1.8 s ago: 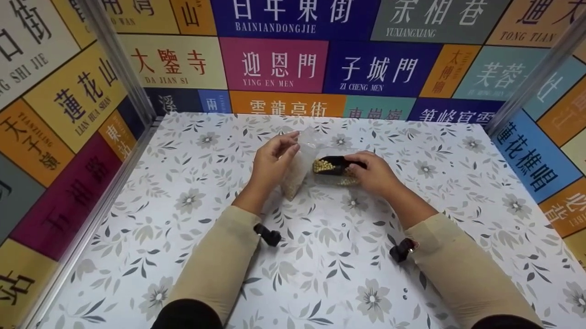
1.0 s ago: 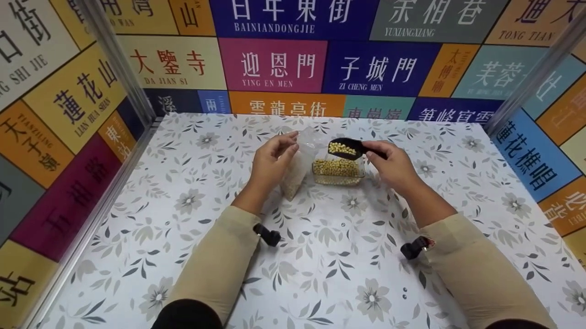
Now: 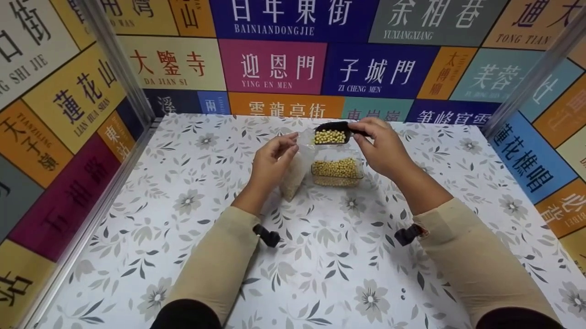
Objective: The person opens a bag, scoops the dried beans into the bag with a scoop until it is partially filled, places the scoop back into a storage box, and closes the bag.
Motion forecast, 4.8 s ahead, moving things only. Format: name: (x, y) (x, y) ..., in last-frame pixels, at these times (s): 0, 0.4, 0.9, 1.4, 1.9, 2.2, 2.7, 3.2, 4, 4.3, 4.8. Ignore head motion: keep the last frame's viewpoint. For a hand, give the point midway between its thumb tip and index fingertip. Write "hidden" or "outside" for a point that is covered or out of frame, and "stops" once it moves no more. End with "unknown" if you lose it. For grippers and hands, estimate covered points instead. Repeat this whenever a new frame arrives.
black plastic scoop: (335, 133) (330, 131) (329, 130) (342, 130) (352, 141) (351, 150) (349, 159) (345, 161) (330, 164) (328, 163) (330, 158)
right hand: (356, 127) (350, 124) (349, 124) (362, 122) (371, 135) (369, 144) (364, 151) (359, 152) (345, 156) stops

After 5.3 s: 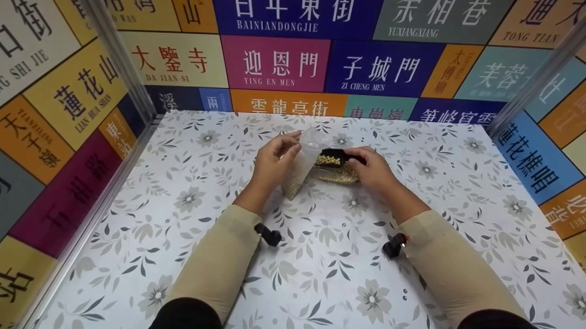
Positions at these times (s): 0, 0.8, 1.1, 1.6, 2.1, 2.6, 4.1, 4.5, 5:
black plastic scoop: (335, 158) (350, 141) (352, 131) (339, 132) (334, 132) (345, 132) (356, 168) (349, 169) (340, 169)
right hand: (353, 151) (369, 137) (374, 128) (361, 125) (355, 126) (366, 127) (371, 160) (363, 160) (354, 163)

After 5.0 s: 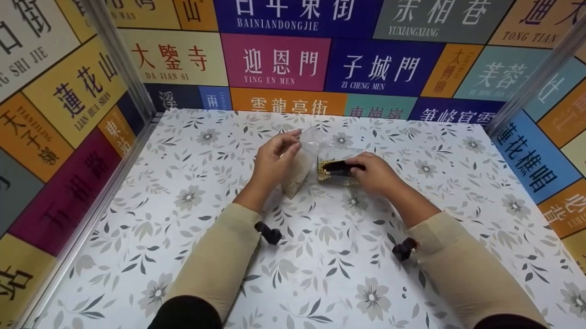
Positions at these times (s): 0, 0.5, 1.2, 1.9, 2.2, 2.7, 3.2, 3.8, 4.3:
black plastic scoop: (340, 167) (337, 167) (340, 163) (353, 143) (353, 135) (337, 130) (339, 132) (357, 137) (357, 152)
right hand: (354, 162) (355, 160) (361, 156) (375, 138) (375, 130) (358, 124) (359, 126) (377, 131) (374, 144)

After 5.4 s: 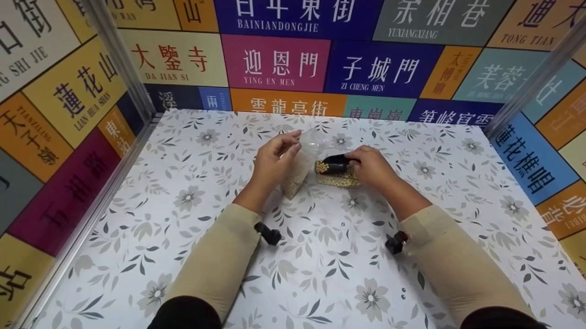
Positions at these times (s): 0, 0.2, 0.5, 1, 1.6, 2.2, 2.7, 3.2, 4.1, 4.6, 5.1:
black plastic scoop: (336, 164) (334, 164) (333, 162) (334, 160) (344, 150) (345, 133) (339, 135) (339, 136) (355, 148) (350, 169) (344, 169)
right hand: (353, 155) (351, 156) (350, 154) (353, 153) (364, 145) (368, 129) (359, 129) (360, 130) (377, 143) (367, 160) (360, 161)

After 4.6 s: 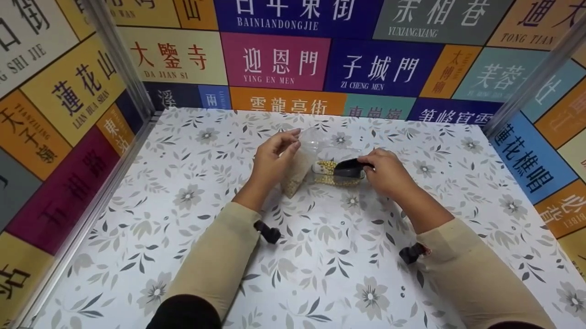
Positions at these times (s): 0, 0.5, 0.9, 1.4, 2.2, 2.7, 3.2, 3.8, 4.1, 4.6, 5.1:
black plastic scoop: (350, 168) (344, 168) (335, 167) (333, 166) (339, 159) (352, 138) (343, 132) (346, 133) (354, 134) (338, 155) (332, 164)
right hand: (367, 159) (360, 160) (351, 161) (351, 160) (360, 153) (374, 133) (363, 127) (367, 127) (374, 130) (357, 149) (350, 155)

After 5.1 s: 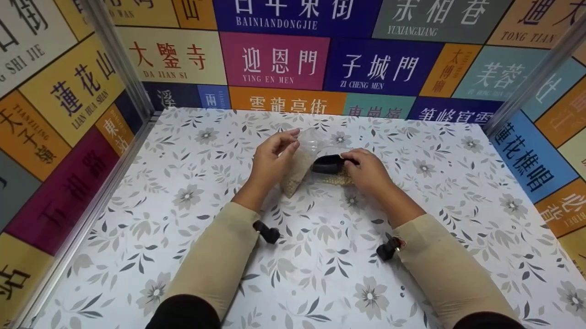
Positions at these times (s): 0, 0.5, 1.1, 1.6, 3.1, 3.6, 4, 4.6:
clear plastic zip bag: (299, 165) (299, 164) (297, 164) (295, 163) (287, 180) (296, 180) stops
black plastic scoop: (331, 164) (361, 163) stops
left hand: (303, 139) (302, 138) (303, 136) (292, 130) (278, 141) (277, 147) (286, 150) (286, 151)
right hand: (349, 154) (336, 144) (320, 143) (316, 146) (313, 159) (328, 152) (325, 153) (322, 154)

